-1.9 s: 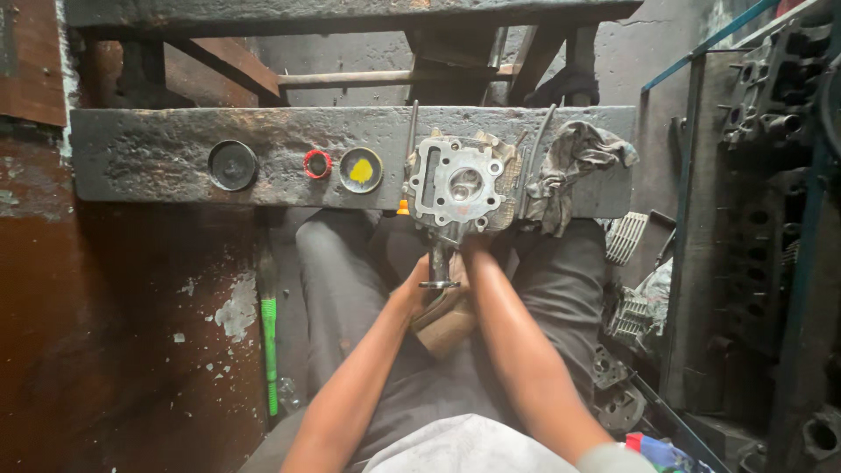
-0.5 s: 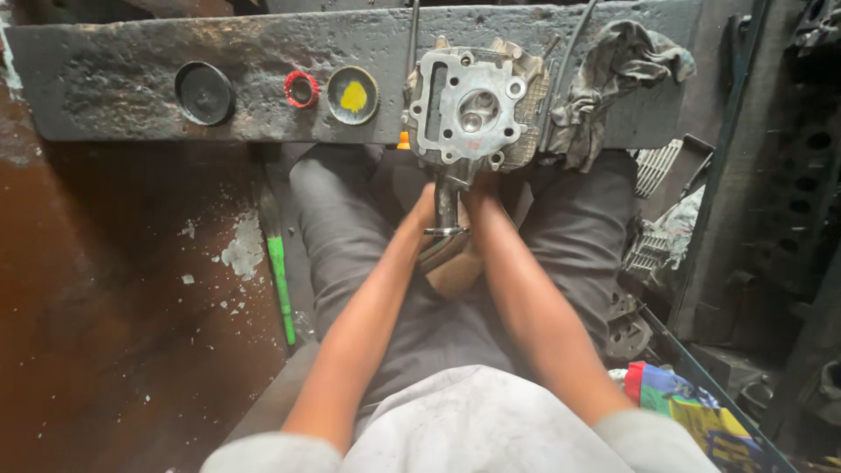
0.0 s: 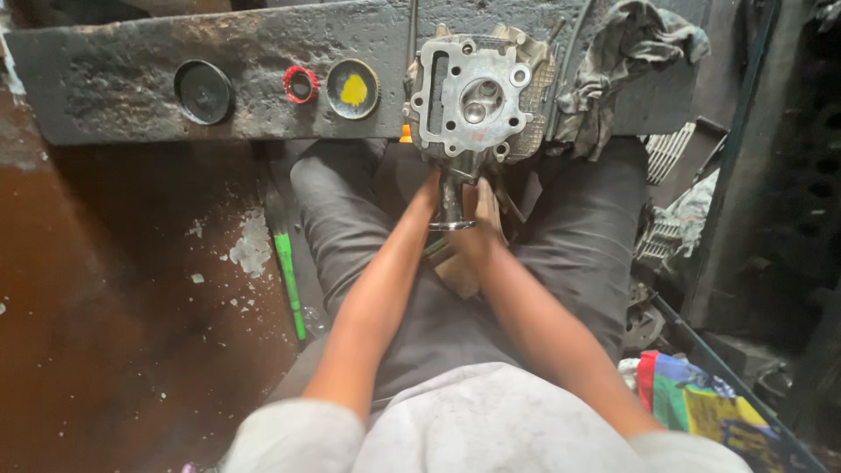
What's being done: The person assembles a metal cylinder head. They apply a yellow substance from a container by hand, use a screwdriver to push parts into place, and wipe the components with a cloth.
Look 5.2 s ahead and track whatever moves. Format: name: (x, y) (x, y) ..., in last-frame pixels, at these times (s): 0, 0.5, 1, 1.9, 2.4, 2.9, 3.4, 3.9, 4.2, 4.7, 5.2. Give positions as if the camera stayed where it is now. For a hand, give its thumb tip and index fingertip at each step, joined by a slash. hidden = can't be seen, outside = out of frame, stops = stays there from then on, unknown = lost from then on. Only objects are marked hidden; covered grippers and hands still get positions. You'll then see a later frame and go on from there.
metal engine valve: (477, 112) (475, 104) (478, 114) (493, 93) (495, 97) (488, 97) (486, 101) (480, 104) (479, 104) (474, 103) (472, 102)
left hand: (452, 157)/(465, 174) (451, 149)/(474, 166) (448, 158)/(467, 166) (417, 173)/(415, 177) (369, 133)/(346, 104) (368, 130)/(345, 103) (368, 134)/(337, 104) (472, 165)/(457, 122) (473, 162)/(464, 123) stops
right hand: (455, 183)/(458, 182) (453, 190)/(455, 189) (464, 170)/(465, 170) (499, 147)/(490, 146) (498, 169)/(495, 162) (473, 174)/(481, 177) (477, 172)/(477, 167) (482, 176)/(475, 165) (480, 178)/(474, 171) (476, 182)/(473, 170) (476, 175)/(476, 164)

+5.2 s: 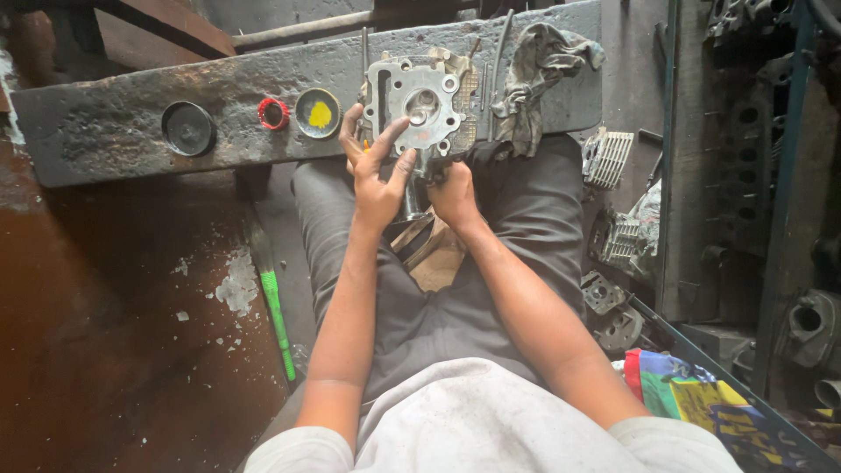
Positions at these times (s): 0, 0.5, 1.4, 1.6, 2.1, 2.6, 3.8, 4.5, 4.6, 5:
metal engine valve: (418, 116) (418, 109) (422, 112) (423, 108) (424, 106) (430, 103) (423, 118) (411, 131) (421, 129) (420, 134)
left hand: (415, 154)/(404, 124) (414, 151)/(412, 120) (537, 103)/(535, 99) (526, 130)/(507, 105) (425, 196)/(421, 185) (414, 176)/(410, 175) (417, 186)/(427, 189) (421, 196)/(427, 201) (424, 198)/(431, 203) (417, 183)/(433, 189)
right hand: (432, 178)/(430, 169) (435, 184)/(429, 170) (441, 182)/(439, 171) (437, 186)/(437, 176) (427, 199)/(429, 187) (420, 207)/(428, 194) (438, 162)/(443, 156) (430, 172)/(438, 163) (441, 158)/(449, 151) (439, 166)/(449, 158)

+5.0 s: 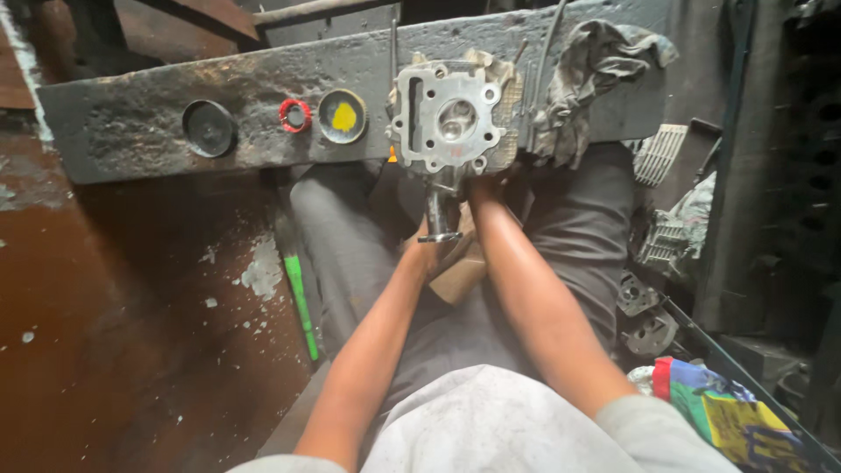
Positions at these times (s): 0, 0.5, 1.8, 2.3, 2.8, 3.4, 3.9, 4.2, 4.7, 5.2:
metal engine valve: (452, 129) (462, 128) (464, 120) (459, 114) (463, 116) (464, 115) (473, 101) (466, 105) stops
left hand: (447, 181)/(464, 188) (445, 182)/(455, 193) (448, 190)/(453, 201) (434, 180)/(449, 186) (440, 176)/(456, 186) (453, 166)/(468, 168) (404, 184)/(400, 180) (353, 149)/(325, 125) (355, 144)/(330, 123) (362, 153)/(328, 130)
right hand: (471, 163)/(481, 153) (465, 162)/(478, 149) (461, 152)/(470, 142) (453, 169)/(460, 158) (458, 171)/(463, 162) (455, 181)/(457, 174) (486, 160)/(480, 156) (485, 168)/(478, 163) (463, 183)/(468, 176) (465, 181)/(464, 175)

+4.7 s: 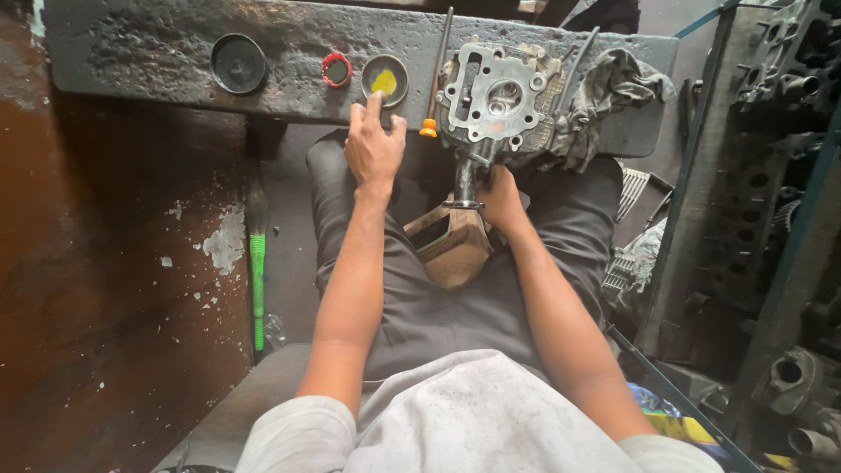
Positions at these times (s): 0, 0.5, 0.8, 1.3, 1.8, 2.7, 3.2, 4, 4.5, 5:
metal engine valve: (498, 108) (494, 110) (490, 111) (486, 111) (486, 112) (483, 107) (485, 105) (478, 107) (479, 107) (472, 98)
left hand: (396, 118)/(379, 92) (409, 124)/(386, 93) (432, 143)/(429, 102) (468, 130)/(479, 95) (485, 152)/(490, 106) (480, 154)/(499, 106) (483, 152)/(495, 107) (485, 151)/(498, 110) (482, 150)/(501, 101) (609, 172)/(615, 119)

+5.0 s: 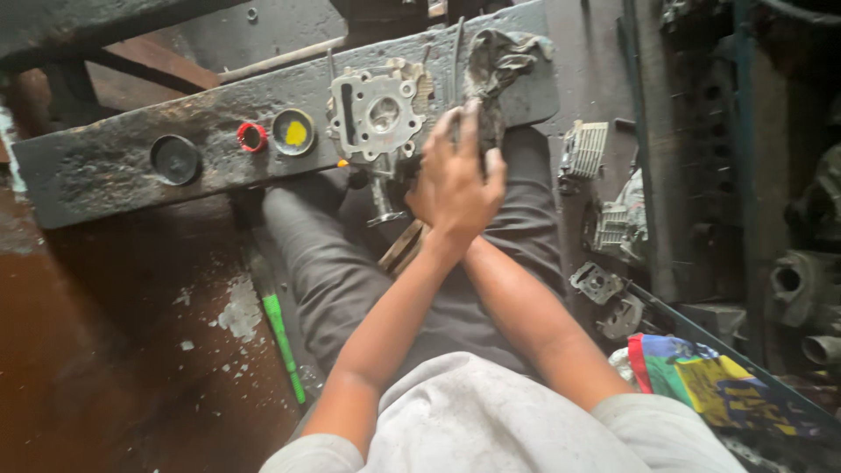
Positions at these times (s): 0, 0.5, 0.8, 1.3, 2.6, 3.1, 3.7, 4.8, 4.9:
metal engine valve: (382, 121) (394, 130) (393, 125) (404, 116) (406, 129) (413, 129) (409, 133) (416, 136) (415, 139)
left hand: (488, 155)/(467, 108) (493, 90)/(489, 89) (469, 132)/(440, 122) (414, 198)/(411, 196) (408, 196)/(418, 195) (418, 200)/(423, 198) (407, 175)/(418, 181) (406, 199)/(424, 207) (404, 187)/(423, 193)
right hand: (417, 184)/(416, 189) (420, 185)/(420, 183) (417, 187)/(416, 183) (412, 206)/(412, 190) (432, 162)/(422, 166) (433, 158)/(424, 161) (419, 197)/(413, 200) (432, 160)/(426, 162) (426, 184)/(422, 184)

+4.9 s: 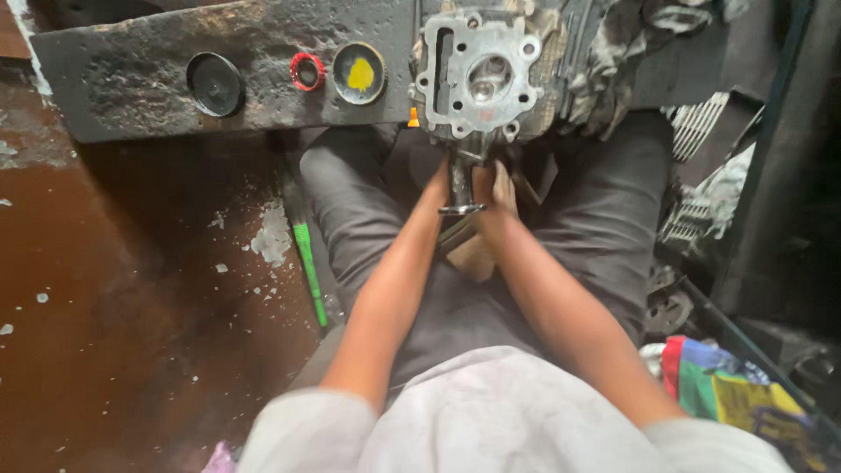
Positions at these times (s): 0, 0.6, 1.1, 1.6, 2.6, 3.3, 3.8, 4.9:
metal engine valve: (484, 89) (480, 91) (483, 85) (476, 77) (475, 86) (477, 88) (475, 86) (467, 71)
left hand: (459, 146)/(479, 157) (464, 138)/(482, 140) (459, 154)/(476, 159) (453, 161)/(406, 119) (487, 158)/(464, 103) (497, 167)/(476, 108) (502, 171)/(484, 108) (652, 127)/(626, 50)
right hand: (486, 148)/(479, 146) (481, 144)/(476, 143) (482, 131)/(478, 129) (510, 134)/(501, 127) (487, 163)/(476, 151) (491, 152)/(488, 140) (493, 155)/(488, 143) (490, 164)/(489, 152)

